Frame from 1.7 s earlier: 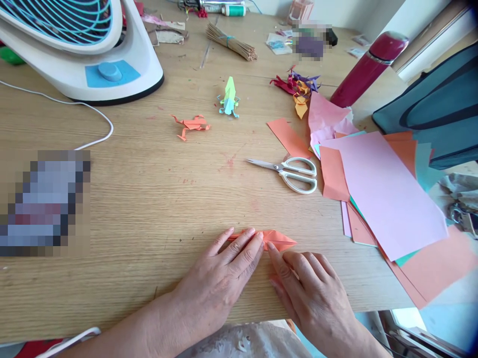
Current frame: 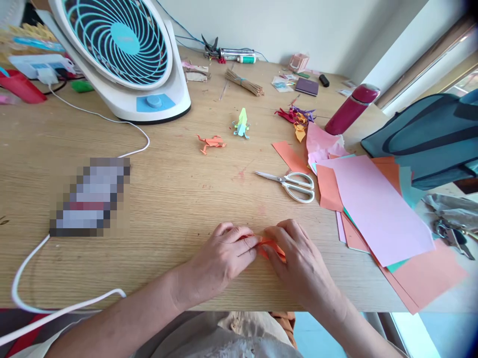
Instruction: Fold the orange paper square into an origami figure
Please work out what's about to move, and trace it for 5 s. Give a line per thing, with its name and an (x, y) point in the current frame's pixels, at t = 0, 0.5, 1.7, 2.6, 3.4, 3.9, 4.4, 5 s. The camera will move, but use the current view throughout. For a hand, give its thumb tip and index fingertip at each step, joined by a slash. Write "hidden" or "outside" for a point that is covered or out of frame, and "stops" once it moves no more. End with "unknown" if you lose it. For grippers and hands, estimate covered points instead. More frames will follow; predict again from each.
partly folded orange paper: (264, 247) (256, 251) (253, 263) (289, 165) (269, 197) (268, 200) (265, 203) (265, 205)
left hand: (254, 258)/(262, 252) (245, 245)/(251, 246) (243, 260)/(243, 257) (312, 169)/(272, 173) (280, 187)/(271, 194) (275, 188)/(269, 196) (277, 186)/(266, 194) (277, 183)/(256, 192)
right hand: (269, 242)/(266, 241) (261, 242)/(259, 248) (262, 262)/(258, 260) (292, 174)/(290, 179) (264, 197)/(269, 209) (263, 198)/(274, 210) (260, 203)/(274, 212) (258, 205)/(276, 213)

